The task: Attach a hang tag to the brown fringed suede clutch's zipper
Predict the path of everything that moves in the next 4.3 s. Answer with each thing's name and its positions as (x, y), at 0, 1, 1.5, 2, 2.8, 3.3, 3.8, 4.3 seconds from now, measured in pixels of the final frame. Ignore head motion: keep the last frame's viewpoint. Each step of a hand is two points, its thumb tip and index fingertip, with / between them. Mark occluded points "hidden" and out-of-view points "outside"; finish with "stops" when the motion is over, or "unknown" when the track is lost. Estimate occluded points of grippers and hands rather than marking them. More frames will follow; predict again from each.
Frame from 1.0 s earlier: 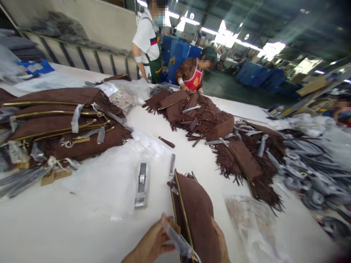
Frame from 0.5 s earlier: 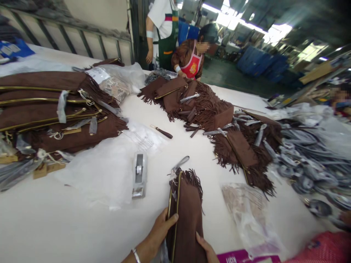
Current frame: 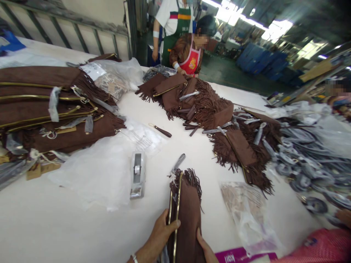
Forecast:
brown fringed suede clutch with hang tag: (173, 219) (167, 226) (166, 226) (167, 227) (168, 223) (171, 227) (181, 226) (178, 226)
brown fringed suede clutch: (190, 218) (187, 219) (185, 220) (186, 216) (189, 212) (191, 208) (215, 200) (218, 204)
clear plastic zipper pull cover: (179, 161) (182, 166) stops
left hand: (178, 218)/(178, 212) (172, 213)/(174, 210) (168, 213)/(169, 212) (167, 215)/(167, 213) outside (187, 253)/outside (179, 232)/(183, 232) (165, 198)/(162, 199)
right hand: (199, 228)/(185, 227) (199, 223)/(195, 218) (199, 220)/(196, 216) (201, 216)/(198, 212) (206, 214)/(204, 205) (205, 208)/(202, 201) (228, 204)/(226, 197) (185, 218)/(194, 209)

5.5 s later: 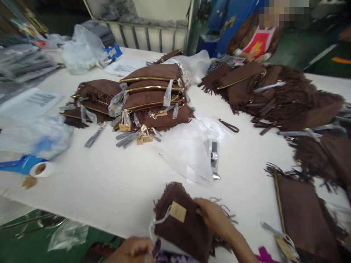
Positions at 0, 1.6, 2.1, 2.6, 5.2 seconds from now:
brown fringed suede clutch with hang tag: (185, 223) (181, 194) (176, 198) (177, 200) (153, 194)
right hand: (202, 210)/(194, 207) (174, 188)/(177, 183) (165, 209)/(168, 199) (159, 219)/(162, 209) unknown

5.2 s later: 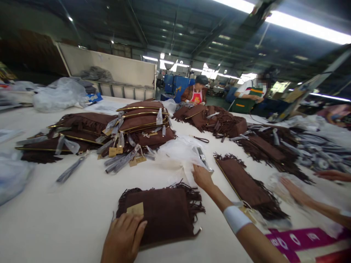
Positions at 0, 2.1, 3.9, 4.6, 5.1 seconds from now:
small clear plastic sleeve: hidden hidden hidden (175, 231) outside
large translucent white plastic bag: hidden (180, 157) (181, 157) (181, 164) (181, 164)
left hand: (144, 227)/(145, 220) (175, 173)/(174, 166) (179, 169)/(177, 173) (168, 237)/(164, 240) outside

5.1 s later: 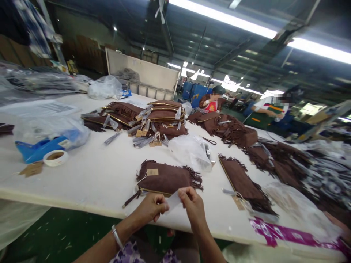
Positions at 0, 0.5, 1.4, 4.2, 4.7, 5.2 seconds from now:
brown fringed suede clutch with hang tag: (166, 178) (166, 178) (166, 178) (163, 181) (163, 180) (159, 183)
small clear plastic sleeve: (173, 200) (163, 215) (147, 206) hidden (98, 225) (92, 215)
left hand: (168, 207)/(164, 210) (156, 223)/(153, 228) (147, 202)/(148, 208) unknown
right hand: (181, 191)/(180, 196) (171, 211)/(169, 196) (148, 211)/(148, 212) (170, 185)/(162, 176) (160, 193)/(155, 189) (134, 213)/(132, 219)

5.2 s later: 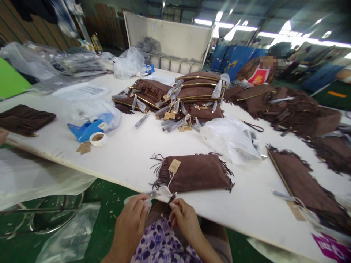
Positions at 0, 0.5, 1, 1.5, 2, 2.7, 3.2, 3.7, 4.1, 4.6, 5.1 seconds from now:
brown fringed suede clutch with hang tag: (193, 173) (195, 175) (193, 178) (194, 177) (195, 177) (194, 179) (189, 181) (190, 180) (190, 181) (191, 181) (192, 180)
small clear plastic sleeve: (134, 200) (165, 245) (152, 251) (153, 246) (155, 246) (169, 227) (156, 222) (146, 209) (148, 215) (154, 226) (160, 220)
left hand: (149, 206)/(151, 204) (171, 225)/(166, 232) (156, 235)/(149, 246) (155, 234)/(150, 242) (158, 234)/(154, 241) (171, 223)/(170, 233) (156, 220)/(153, 234) (148, 207)/(144, 220) (152, 210)/(149, 223) (160, 205)/(162, 219) (161, 201)/(165, 210)
right hand: (172, 203)/(170, 208) (174, 210)/(176, 218) (169, 210)/(171, 217) (170, 209)/(171, 218) (169, 210)/(173, 219) (169, 214)/(174, 221) (171, 212)/(170, 218) (153, 197)/(151, 197) (164, 194)/(156, 189) (170, 212)/(164, 209) (169, 213)/(167, 213)

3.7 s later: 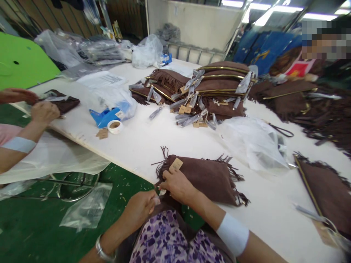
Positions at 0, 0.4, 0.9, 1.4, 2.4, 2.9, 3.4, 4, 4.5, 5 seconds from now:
small clear plastic sleeve: (156, 200) (158, 206) (163, 217) (168, 213) (175, 219) (174, 213) (178, 210) (173, 211) (171, 218) (172, 220)
left hand: (159, 199)/(154, 210) (162, 202)/(158, 214) (170, 199)/(171, 212) (171, 196)/(174, 204) (176, 194)/(176, 198) (172, 198)/(175, 199) (177, 209)/(180, 206) (173, 209)/(174, 212) (172, 211)/(170, 215) (170, 209)/(170, 208)
right hand: (164, 190)/(161, 190) (175, 189)/(167, 183) (180, 208)/(173, 203) (178, 208)/(176, 207) (178, 210)/(176, 219) (180, 206)/(176, 216) (182, 210)/(178, 215) (179, 208)/(176, 215) (175, 211)/(173, 217) (176, 213)/(175, 219)

